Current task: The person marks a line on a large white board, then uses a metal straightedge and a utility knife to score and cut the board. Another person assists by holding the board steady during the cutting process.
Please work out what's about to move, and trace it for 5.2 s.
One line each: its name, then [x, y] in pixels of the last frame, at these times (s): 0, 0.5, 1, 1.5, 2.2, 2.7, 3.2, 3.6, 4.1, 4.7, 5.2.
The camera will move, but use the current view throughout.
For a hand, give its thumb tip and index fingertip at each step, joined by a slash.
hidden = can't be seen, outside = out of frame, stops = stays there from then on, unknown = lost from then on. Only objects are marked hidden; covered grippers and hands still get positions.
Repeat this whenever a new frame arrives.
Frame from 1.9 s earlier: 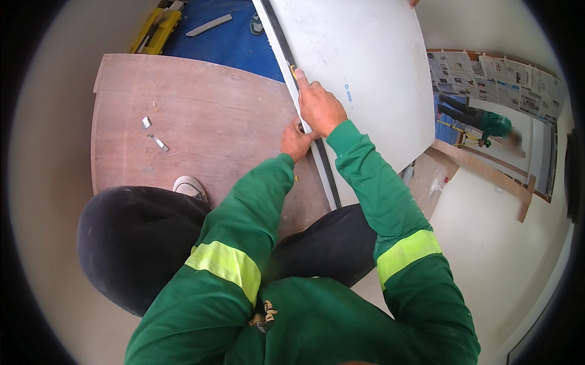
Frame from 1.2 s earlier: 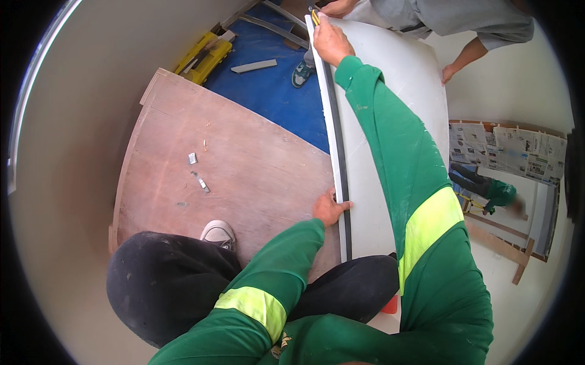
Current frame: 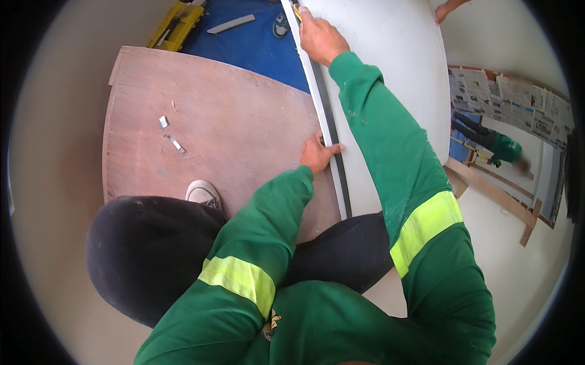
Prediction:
yellow and black utility knife: [297, 13] [321, 90] [373, 154] [357, 168] [326, 108] [323, 104] [327, 117] [331, 136] [332, 138] [320, 96] [324, 114]
long dark metal straightedge: [324, 99] [320, 101] [324, 115] [318, 102] [313, 84] [311, 81] [311, 86] [312, 94] [313, 94] [311, 71] [311, 88]
left hand: [342, 147]/[335, 134] [334, 144]/[328, 136] [339, 143]/[329, 132] [316, 83]/[300, 77] [319, 77]/[306, 71] [314, 73]/[302, 69] [313, 70]/[300, 66] [312, 70]/[299, 65] [316, 75]/[305, 68] [320, 76]/[309, 72] [313, 75]/[306, 71]
right hand: [305, 28]/[306, 9] [330, 115]/[331, 90] [373, 169]/[370, 157] [352, 182]/[354, 172] [329, 129]/[332, 106] [326, 132]/[329, 107] [331, 145]/[332, 119] [335, 164]/[336, 140] [338, 167]/[341, 143] [325, 123]/[327, 99] [327, 141]/[331, 117]

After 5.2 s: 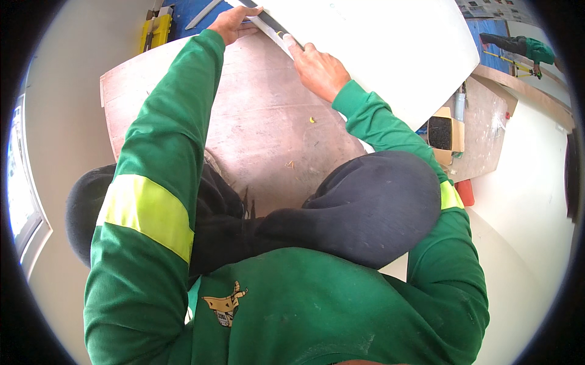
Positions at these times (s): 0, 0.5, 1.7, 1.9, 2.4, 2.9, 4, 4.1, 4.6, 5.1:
yellow and black utility knife: [282, 36] [312, 65] [346, 106] [370, 109] [383, 132] [369, 125] [335, 94] [323, 83] [307, 64] [321, 79]
long dark metal straightedge: [270, 22] [282, 33] [317, 71] [328, 84] [331, 85] [315, 72] [305, 60] [299, 53] [295, 48] [298, 54]
left hand: [261, 9]/[258, 10] [256, 21]/[254, 12] [309, 55]/[302, 63] [306, 52]/[301, 54] [307, 53]/[304, 57] [308, 55]/[295, 59] [300, 45]/[294, 45] [296, 39]/[288, 40] [293, 34]/[284, 36] [293, 35]/[282, 36]
right hand: [302, 61]/[291, 35] [334, 94]/[320, 67] [362, 134]/[354, 109] [380, 130]/[380, 106] [387, 147]/[388, 135] [365, 132]/[377, 124] [347, 118]/[344, 96] [339, 108]/[332, 85] [327, 93]/[315, 64] [340, 108]/[329, 79]

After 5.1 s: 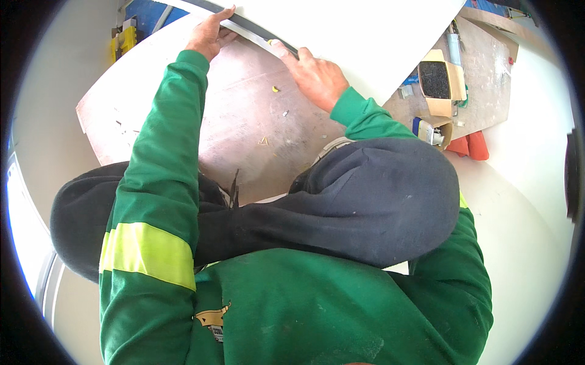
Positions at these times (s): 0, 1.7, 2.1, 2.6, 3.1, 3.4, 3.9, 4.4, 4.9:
yellow and black utility knife: [272, 43] [376, 126] [391, 149] [295, 64] [265, 39] [293, 57] [358, 110] [374, 104] [390, 98]
long dark metal straightedge: [249, 26] [282, 51] [277, 44] [246, 22] [233, 19] [243, 24] [265, 36] [264, 34] [226, 42]
left hand: [235, 8]/[229, 12] [227, 6]/[222, 12] [225, 6]/[223, 10] [232, 7]/[225, 14] [235, 6]/[229, 13] [233, 8]/[228, 14] [225, 8]/[223, 12] [228, 8]/[219, 15] [203, 29]/[201, 34]
right hand: [303, 69]/[280, 41] [383, 163]/[385, 134] [389, 172]/[394, 146] [313, 84]/[309, 58] [287, 60]/[281, 37] [313, 79]/[309, 58] [367, 133]/[368, 112] [387, 152]/[391, 135] [381, 108]/[390, 103]

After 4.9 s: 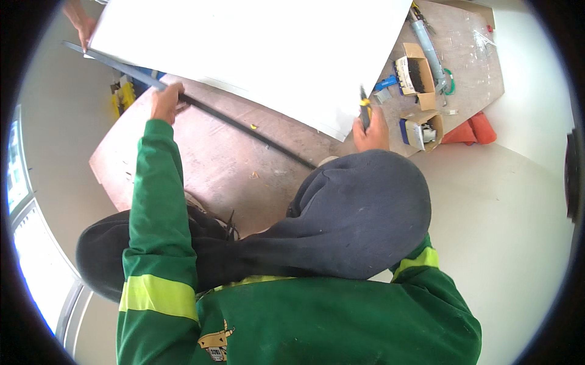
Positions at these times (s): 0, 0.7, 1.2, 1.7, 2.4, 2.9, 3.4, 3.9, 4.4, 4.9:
yellow and black utility knife: [365, 108] [362, 107] [366, 106] [363, 109] [362, 108] [363, 109] [369, 105] [199, 29] [208, 19] [122, 40]
long dark metal straightedge: [190, 100] [183, 138] [167, 134] stops
large white board: [265, 32] [241, 29] [248, 30] [252, 37] [252, 42] [245, 38] [244, 39] [196, 11] [154, 28] [145, 12]
left hand: [182, 85]/[183, 89] [231, 150]/[225, 151] [214, 109]/[214, 121] [235, 93]/[245, 87] [275, 113]/[287, 111] [249, 100]/[258, 95] [244, 96]/[253, 89] [184, 68]/[199, 62] [175, 68]/[187, 55] [111, 51]/[120, 52]
right hand: [358, 121]/[366, 112] [355, 103]/[352, 109] [355, 104]/[352, 115] [354, 104]/[350, 113] [352, 104]/[347, 108] [353, 103]/[348, 109] [361, 112]/[367, 115] [209, 35]/[224, 28] [208, 28]/[224, 21] [122, 48]/[135, 36]

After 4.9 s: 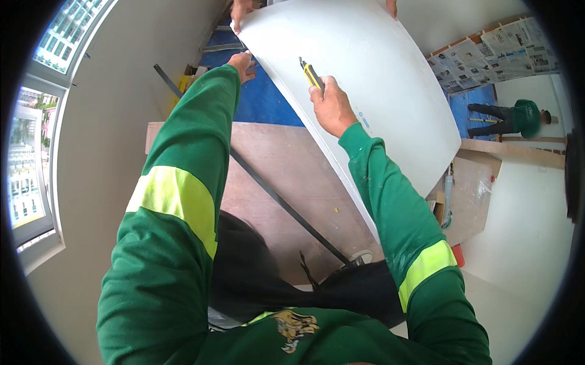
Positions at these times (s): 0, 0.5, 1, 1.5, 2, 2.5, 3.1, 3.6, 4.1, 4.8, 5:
yellow and black utility knife: [313, 77] [250, 33] [240, 23] [237, 21] [236, 23] [238, 31] [243, 40] [245, 30] [248, 33] [264, 58] [271, 69]
large white board: [366, 96] [283, 59] [257, 75] stops
left hand: [252, 51]/[252, 58] [255, 46]/[259, 48] [236, 26]/[245, 29] [240, 24]/[243, 28] [239, 27]/[240, 31] [239, 32]/[239, 35] [240, 36]/[242, 39] [250, 38]/[254, 39] [257, 40]/[257, 41] [256, 50]/[259, 54] [254, 51]/[257, 54]
right hand: [314, 87]/[319, 84] [254, 40]/[264, 33] [243, 28]/[251, 23] [241, 25]/[248, 21] [239, 28]/[247, 21] [243, 37]/[250, 32] [254, 46]/[257, 41] [252, 36]/[256, 30] [255, 40]/[261, 34] [274, 64]/[279, 60] [280, 74]/[286, 71]

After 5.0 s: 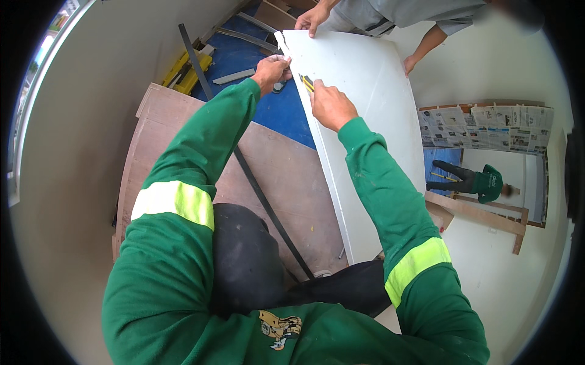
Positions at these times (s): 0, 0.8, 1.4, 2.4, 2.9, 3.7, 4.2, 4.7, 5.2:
yellow and black utility knife: [308, 84] [290, 42] [309, 82] [330, 135] [346, 195] [348, 161] [349, 188] [353, 221] [355, 225]
large white board: [366, 109] [366, 109] [366, 109] [377, 143] [374, 158] [386, 159] [382, 175] [381, 182] [385, 185]
left hand: [290, 57]/[291, 61] [290, 59]/[291, 61] [291, 55]/[290, 60] [316, 86]/[307, 84] [317, 87]/[308, 84] [327, 113]/[321, 114] [338, 124]/[323, 117] [333, 118]/[318, 114] [324, 127]/[318, 126]
right hand: [316, 93]/[320, 91] [291, 57]/[301, 49] [314, 89]/[320, 87] [334, 151]/[340, 142] [350, 209]/[356, 196] [354, 178]/[358, 170] [355, 201]/[358, 189] [361, 235]/[363, 222] [357, 237]/[361, 231]

